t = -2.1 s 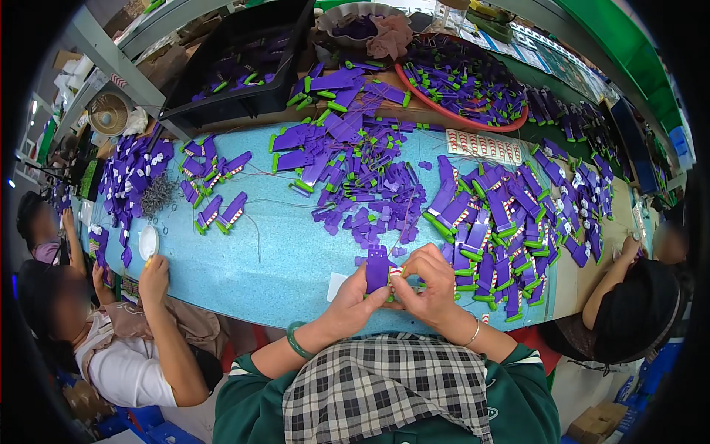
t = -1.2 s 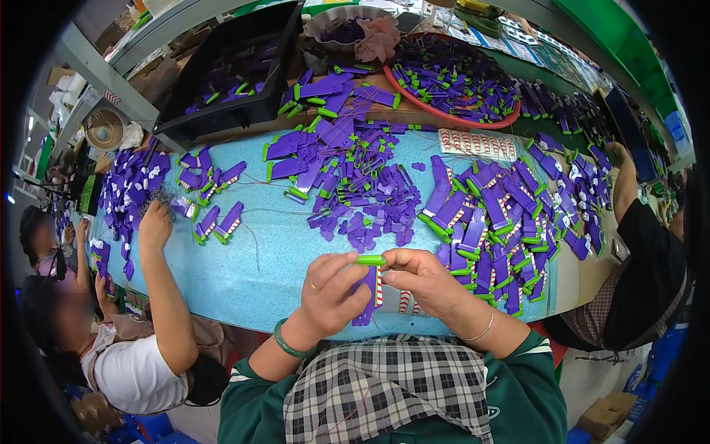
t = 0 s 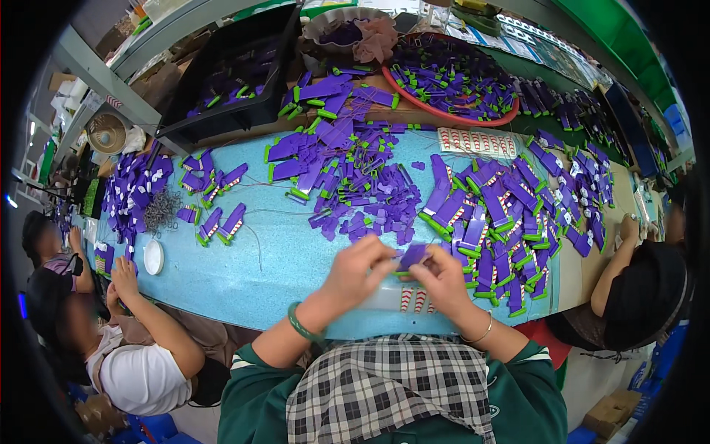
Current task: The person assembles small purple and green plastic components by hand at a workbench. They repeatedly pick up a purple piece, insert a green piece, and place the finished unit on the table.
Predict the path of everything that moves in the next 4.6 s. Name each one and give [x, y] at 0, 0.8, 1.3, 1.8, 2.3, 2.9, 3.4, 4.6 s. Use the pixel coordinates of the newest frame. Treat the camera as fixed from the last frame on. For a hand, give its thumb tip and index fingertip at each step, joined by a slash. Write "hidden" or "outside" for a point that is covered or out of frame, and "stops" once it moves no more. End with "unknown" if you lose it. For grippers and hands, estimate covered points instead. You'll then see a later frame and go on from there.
purple wing with green tip: [413, 260] [400, 250] [393, 304] [370, 295] [313, 271] [361, 273] [371, 274] [466, 230]
thin purple insert with green tip: hidden [367, 236] [383, 299] [379, 294] hidden hidden hidden hidden
small purple cap: hidden hidden hidden [396, 253] [396, 253] [393, 257] [391, 270] hidden
red and white chevron sticker: hidden [413, 250] [397, 298] [377, 292] [373, 284] [369, 274] [380, 278] hidden
left hand: [388, 263]/[385, 254] [362, 239]/[365, 233] [376, 287]/[383, 282] [378, 301]/[376, 291] [318, 272]/[313, 273] [358, 256]/[364, 253] [380, 264]/[384, 262] [294, 172]/[295, 147]
right hand: [412, 265]/[409, 256] [407, 265]/[405, 235] [408, 303]/[389, 288] [405, 299]/[391, 273] [410, 253]/[417, 253] [396, 258]/[387, 251] [395, 271]/[395, 265] [452, 251]/[457, 228]

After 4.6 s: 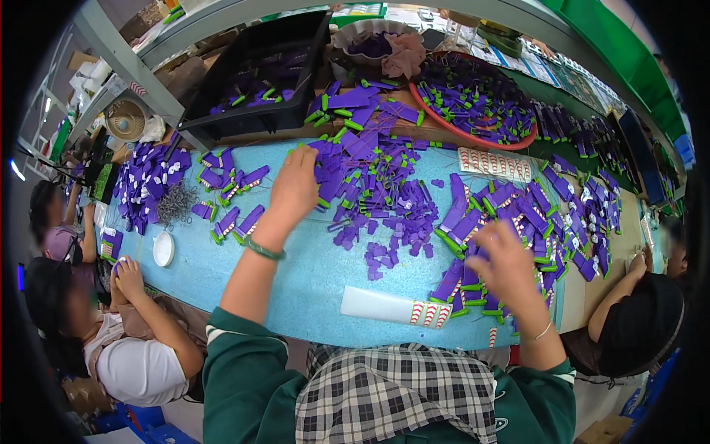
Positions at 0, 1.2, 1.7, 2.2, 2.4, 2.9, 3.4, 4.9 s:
purple wing with green tip: hidden [374, 295] [374, 299] [379, 277] [384, 278] [385, 279] [390, 287] [398, 317]
red and white chevron sticker: [416, 313] hidden [426, 295] [410, 275] [403, 278] [402, 281] [407, 289] [409, 312]
left hand: [315, 179]/[319, 155] [377, 302]/[379, 290] [390, 309]/[392, 303] [387, 285]/[394, 270] [386, 286]/[393, 260] [385, 297]/[395, 264] [402, 303]/[407, 283] [388, 318]/[395, 321]
right hand: [465, 268]/[471, 246] [400, 309]/[401, 302] [412, 304]/[413, 294] [403, 287]/[408, 283] [399, 289]/[405, 286] [398, 294]/[406, 290] [403, 293]/[416, 294] [395, 287]/[407, 302]

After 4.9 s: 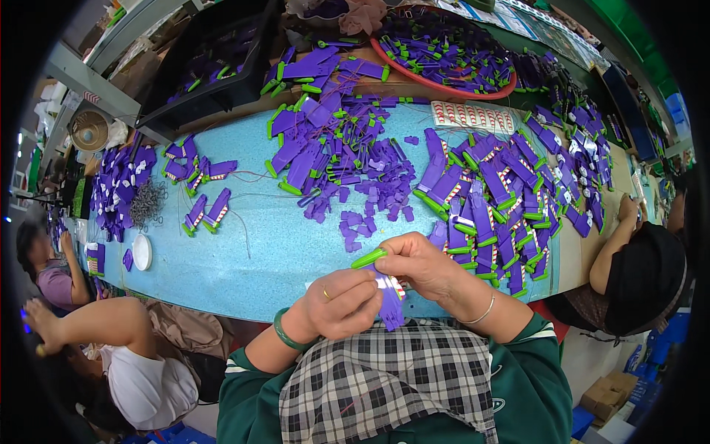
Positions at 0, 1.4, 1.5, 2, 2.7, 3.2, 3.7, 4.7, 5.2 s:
purple wing with green tip: [383, 291] [392, 250] [391, 249] [372, 241] [402, 274] [385, 287] [360, 282] [366, 264] [374, 275]
thin purple insert with green tip: hidden hidden [314, 194] [330, 237] [374, 280] [377, 282] hidden hidden hidden
red and white chevron sticker: [392, 285] [405, 248] [404, 249] [387, 237] [409, 267] [388, 281] hidden hidden hidden
left hand: [371, 293]/[378, 297] [311, 202]/[307, 194] [307, 200]/[304, 194] [320, 239]/[325, 229] [368, 282]/[376, 270] [369, 288]/[374, 279] [371, 287]/[368, 277] [375, 266]/[373, 259] [386, 273]/[387, 273]
right hand: [374, 259]/[389, 275] [401, 261]/[389, 242] [400, 262]/[388, 242] [383, 254]/[375, 221] [418, 282]/[393, 263] [394, 293]/[374, 270] [376, 284]/[377, 273] [379, 257]/[381, 248] [378, 265]/[387, 260]

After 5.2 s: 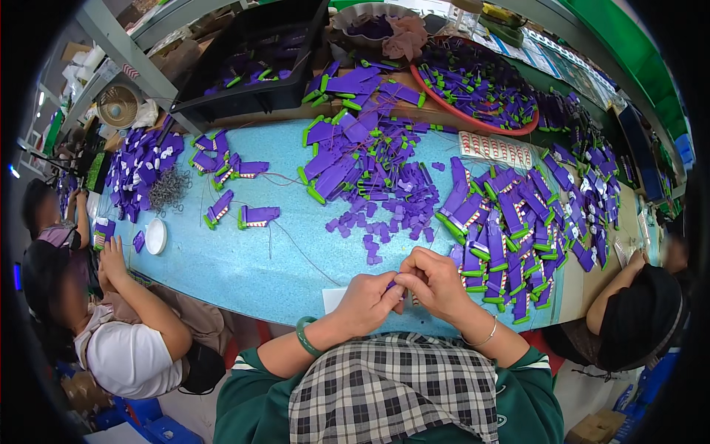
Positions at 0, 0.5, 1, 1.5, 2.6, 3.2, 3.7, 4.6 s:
purple wing with green tip: [392, 289] [507, 209] hidden hidden hidden hidden hidden hidden
purple wing with green tip: [330, 181] [339, 171] [327, 212] [379, 274] [378, 258] [379, 263] [385, 269] [396, 291]
red and white chevron sticker: [415, 297] [415, 297] [415, 297] [401, 290] [395, 261] [394, 268] [399, 275] [388, 292]
left hand: [404, 288]/[404, 289] [336, 189]/[328, 168] [335, 221]/[338, 213] [384, 281]/[389, 278] [382, 270]/[392, 247] [388, 282]/[394, 255] [397, 285]/[400, 270] [400, 275]/[408, 302]
right hand: [397, 279]/[406, 275] [493, 236]/[498, 219] [410, 291]/[409, 286] [405, 288]/[403, 283] [392, 272]/[396, 268] [393, 275]/[402, 273] [397, 277]/[409, 280] [397, 278]/[381, 270]

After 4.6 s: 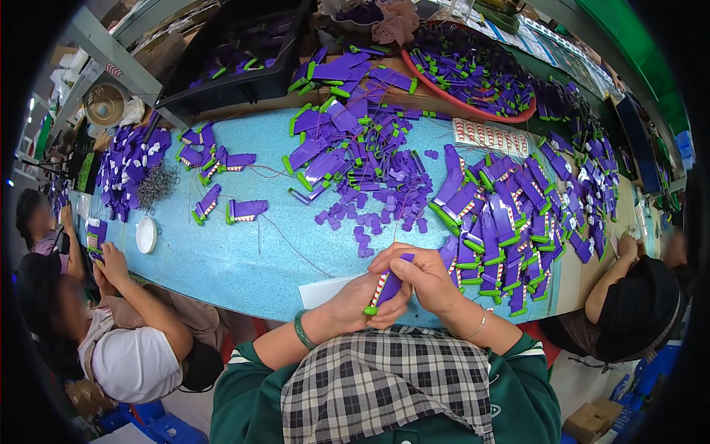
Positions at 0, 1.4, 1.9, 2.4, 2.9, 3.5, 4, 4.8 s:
purple wing with green tip: [388, 286] [399, 282] [397, 253] [379, 247] [393, 259] [380, 274] [354, 278] [360, 251]
thin purple insert with green tip: [301, 196] [301, 196] [311, 194] [373, 266] [367, 254] [387, 269] hidden hidden
red and white chevron sticker: [379, 289] hidden [408, 251] [392, 243] [405, 258] [389, 268] hidden hidden
left hand: [393, 269]/[401, 296] [382, 278]/[380, 271] [300, 204]/[299, 195] [370, 271]/[372, 252] [363, 260]/[361, 246] [385, 280]/[385, 272] [359, 285]/[356, 279] [362, 253]/[366, 246]
right hand: [389, 271]/[373, 263] [405, 275]/[405, 273] [401, 266]/[391, 245] [388, 269]/[376, 252] [402, 270]/[396, 246] [394, 290]/[386, 257] [395, 263]/[396, 256] [405, 250]/[400, 241]

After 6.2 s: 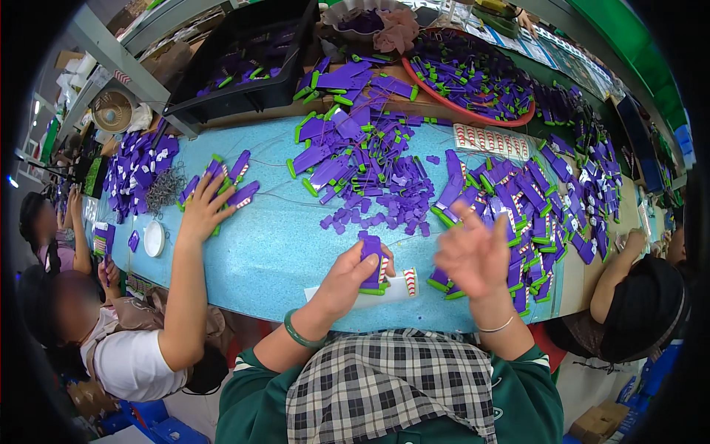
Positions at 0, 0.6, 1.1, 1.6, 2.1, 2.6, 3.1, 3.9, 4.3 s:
purple wing with green tip: [325, 174] [330, 170] [321, 224] [384, 272] [377, 255] [379, 257] [385, 264] [397, 292] [387, 283]
red and white chevron sticker: [410, 283] [410, 283] [410, 283] [404, 275] [399, 257] [396, 259] [401, 266] [398, 297] [398, 279]
left hand: [380, 256]/[389, 257] [328, 185]/[327, 167] [328, 229]/[334, 217] [395, 281]/[396, 277] [380, 261]/[386, 238] [384, 273]/[392, 244] [399, 280]/[402, 260] [396, 276]/[407, 286] [378, 284]/[380, 291]
right hand: [481, 234]/[455, 213] [509, 215]/[515, 191] [409, 280]/[408, 275] [408, 270]/[412, 259] [396, 267]/[400, 265] [392, 271]/[399, 267] [400, 269]/[412, 274] [408, 265]/[390, 261] [398, 264]/[396, 269]

